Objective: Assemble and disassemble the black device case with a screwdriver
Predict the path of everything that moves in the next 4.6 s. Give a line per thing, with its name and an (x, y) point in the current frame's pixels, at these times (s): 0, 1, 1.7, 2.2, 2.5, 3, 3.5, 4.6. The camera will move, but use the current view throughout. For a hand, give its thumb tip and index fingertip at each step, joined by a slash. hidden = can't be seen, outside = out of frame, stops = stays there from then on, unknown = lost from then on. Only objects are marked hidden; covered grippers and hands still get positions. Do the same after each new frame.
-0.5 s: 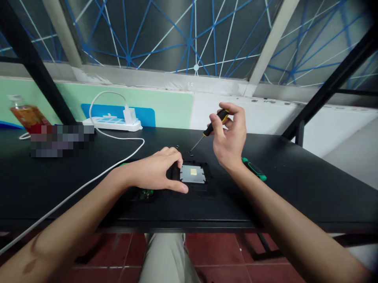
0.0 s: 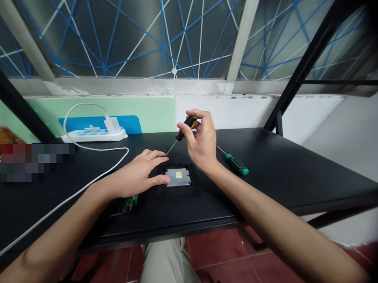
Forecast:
black and yellow screwdriver: (183, 131) (200, 161) hidden hidden hidden hidden hidden (197, 158)
silver metal plate with yellow pad: (178, 177) (178, 177) (176, 178) (176, 177) (178, 164) (173, 162) (172, 157) (171, 152)
left hand: (170, 178)/(171, 160) (171, 194)/(171, 166) (170, 206)/(173, 165) (170, 205)/(174, 165) (173, 194)/(171, 155) (170, 174)/(170, 154) (167, 167)/(168, 147) (164, 163)/(163, 144)
right hand: (180, 124)/(186, 114) (188, 147)/(193, 145) (175, 179)/(178, 166) (179, 189)/(179, 172) (179, 176)/(180, 160) (174, 175)/(175, 153) (176, 172)/(175, 146) (178, 165)/(178, 142)

